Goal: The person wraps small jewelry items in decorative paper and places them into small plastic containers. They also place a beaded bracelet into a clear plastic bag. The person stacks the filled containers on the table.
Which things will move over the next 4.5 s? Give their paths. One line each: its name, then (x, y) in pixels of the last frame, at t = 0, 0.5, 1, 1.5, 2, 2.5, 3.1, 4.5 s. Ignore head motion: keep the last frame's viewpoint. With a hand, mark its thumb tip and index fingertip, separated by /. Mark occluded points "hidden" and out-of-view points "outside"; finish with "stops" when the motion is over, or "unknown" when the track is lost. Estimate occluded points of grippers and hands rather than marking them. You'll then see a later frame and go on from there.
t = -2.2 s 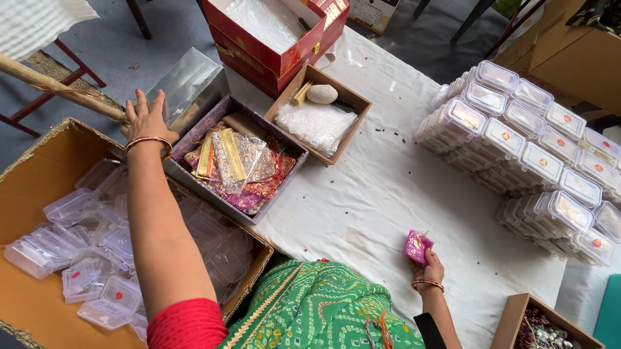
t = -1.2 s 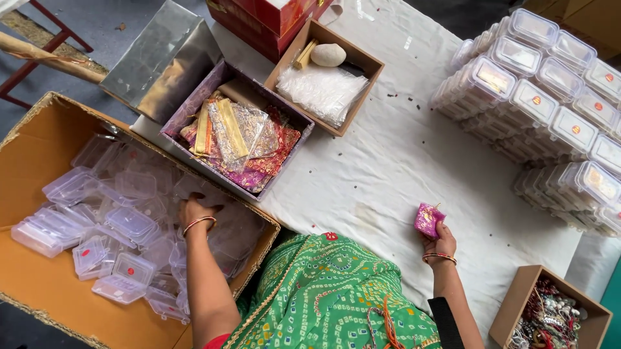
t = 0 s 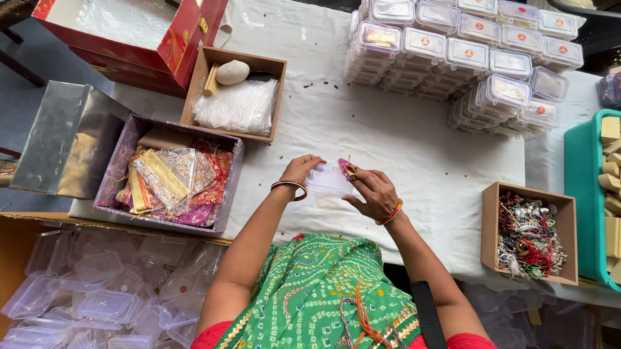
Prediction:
magenta and gold wrapped packet: (347, 170) (383, 169) (405, 173) (374, 201) (366, 199) (368, 200) (369, 206) (371, 210)
small clear plastic container: (328, 180) (361, 185) (370, 184) (373, 188) (372, 187) (372, 190) (373, 197) (374, 200)
left hand: (319, 163)/(324, 165) (354, 196)/(341, 153) (374, 210)/(354, 163) (368, 215)/(358, 172) (359, 200)/(357, 175) (361, 199)/(366, 184) (362, 196)/(360, 189) (363, 210)/(363, 201)
right hand: (342, 199)/(351, 178) (389, 173)/(388, 171) (419, 173)/(415, 165) (376, 199)/(371, 192) (374, 197)/(373, 187) (378, 202)/(373, 195) (382, 200)/(378, 195) (377, 214)/(381, 204)

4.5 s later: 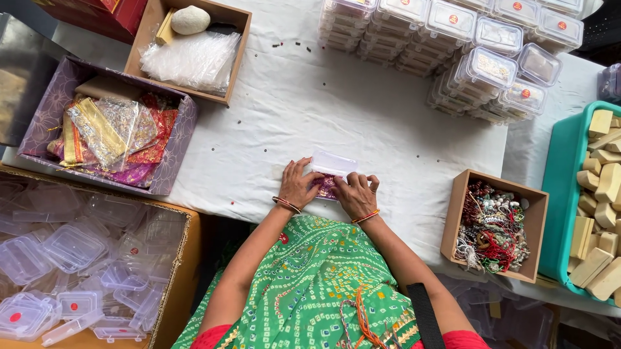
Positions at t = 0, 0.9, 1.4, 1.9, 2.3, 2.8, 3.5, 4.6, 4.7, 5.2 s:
magenta and gold wrapped packet: (327, 187) (324, 193) (332, 182) (331, 189) (330, 183) (336, 182) (337, 185) (531, 68) stops
small clear plastic container: (331, 176) (324, 192) (332, 182) (331, 188) (330, 183) (337, 181) (337, 184) (532, 68) stops
left hand: (319, 187)/(321, 177) (309, 217)/(312, 190) (321, 188)/(321, 163) (319, 188)/(325, 161) (321, 183)/(324, 161) (327, 185)/(325, 172) (337, 188)/(330, 176) (288, 187)/(283, 151) stops
right hand: (332, 191)/(337, 181) (339, 207)/(338, 193) (346, 199)/(350, 174) (347, 207)/(345, 181) (349, 197)/(344, 181) (354, 194)/(349, 176) (345, 195)/(345, 175) (555, 74)/(554, 71) (547, 74)/(548, 71) (538, 85)/(551, 60)

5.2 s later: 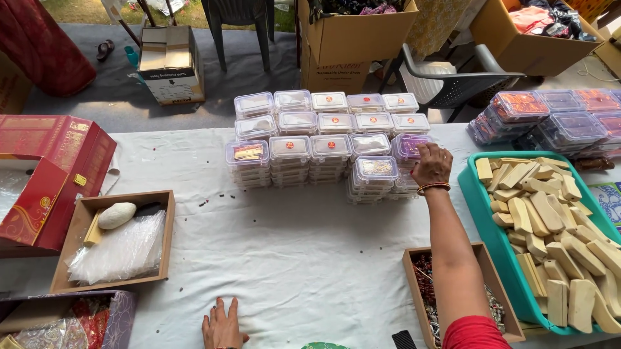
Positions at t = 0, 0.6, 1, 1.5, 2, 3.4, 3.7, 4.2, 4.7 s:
green beaded bracelet: hidden hidden hidden (442, 256) (317, 263) (292, 304) (299, 279) (283, 300) (292, 278)
left hand: (248, 339)/(232, 300) (246, 334)/(232, 295) (245, 333)/(231, 294) (293, 305)/(288, 280) (290, 274)/(291, 287) (287, 281)/(294, 297) (282, 283)/(287, 297) (281, 277)/(282, 269) (287, 281)/(295, 274)
right hand: (422, 163)/(419, 145) (457, 254)/(459, 248) (467, 267)/(468, 262) (452, 256)/(444, 248) (334, 254)/(333, 256) (290, 297)/(294, 295) (306, 276)/(308, 279) (286, 314)/(291, 312) (297, 287)/(295, 296)

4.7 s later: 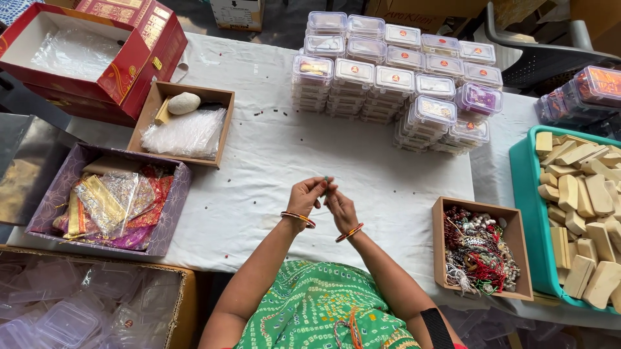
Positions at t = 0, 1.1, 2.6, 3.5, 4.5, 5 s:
green beaded bracelet: (327, 184) (318, 187) (316, 184) (321, 183) (291, 179) (266, 172)
left hand: (324, 182)/(331, 179) (319, 185)/(317, 181) (316, 178)/(320, 180) (314, 182)/(322, 184) (290, 177)/(287, 170) (262, 162)/(264, 159)
right hand: (329, 195)/(325, 203) (322, 197)/(325, 191) (322, 194)/(322, 189) (317, 201)/(316, 198) (295, 176)/(293, 171) (273, 159)/(260, 160)

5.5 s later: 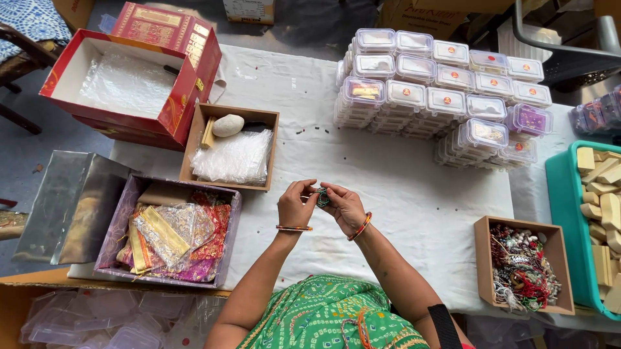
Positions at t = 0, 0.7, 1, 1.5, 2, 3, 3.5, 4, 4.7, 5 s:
green beaded bracelet: (322, 198) (323, 194) (337, 201) (351, 210) (351, 209) (361, 212) (373, 217) (398, 230) stops
clear plastic bag: hidden hidden hidden hidden hidden (186, 91) (353, 205) (376, 223) hidden hidden
open red box of plastic bags: (121, 82) (121, 82) (121, 82) (117, 77) (135, 66) (107, 87) stops
left hand: (317, 193)/(315, 180) (321, 200)/(317, 175) (179, 96)/(164, 84) (159, 107)/(142, 116) (153, 103)/(144, 81) (217, 109)/(209, 104) (362, 204)/(358, 197) (385, 218)/(381, 215) (389, 227)/(387, 227) (385, 230)/(390, 227)
right hand: (331, 189)/(322, 184) (332, 186)/(326, 182) (344, 193)/(337, 190) (357, 201)/(350, 198) (358, 201)/(352, 197) (368, 204)/(360, 200) (381, 209)/(372, 203) (406, 220)/(396, 214) (404, 221)/(395, 217) (414, 218)/(399, 221)

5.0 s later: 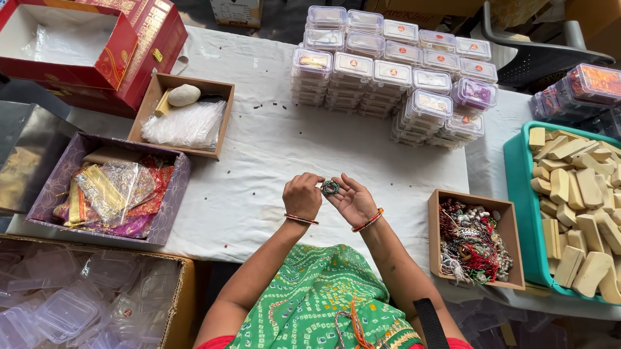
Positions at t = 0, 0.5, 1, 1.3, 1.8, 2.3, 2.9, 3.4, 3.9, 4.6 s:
green beaded bracelet: (330, 187) (324, 183) (344, 199) (335, 183) (308, 170) (307, 165) (318, 185) (311, 178) (315, 173) (328, 176)
clear plastic bag: hidden hidden (341, 183) (336, 165) (332, 150) (338, 162) (339, 147) (344, 173) (345, 156) (355, 158)
left hand: (316, 186)/(321, 182) (317, 190)/(327, 174) (326, 174)/(316, 156) (313, 177)/(290, 152) (303, 168)/(307, 162) (311, 166)/(313, 160) (316, 171)/(320, 164) (312, 169)/(315, 163) (313, 165)/(315, 162) (326, 172)/(326, 162)
right hand: (345, 175)/(333, 179) (336, 179)/(333, 176) (334, 189)/(343, 185) (345, 164)/(356, 164) (346, 171)/(350, 158) (357, 173)/(356, 168) (366, 164)/(387, 135) (371, 163)/(368, 163) (380, 190)/(367, 143) (353, 168)/(354, 162)

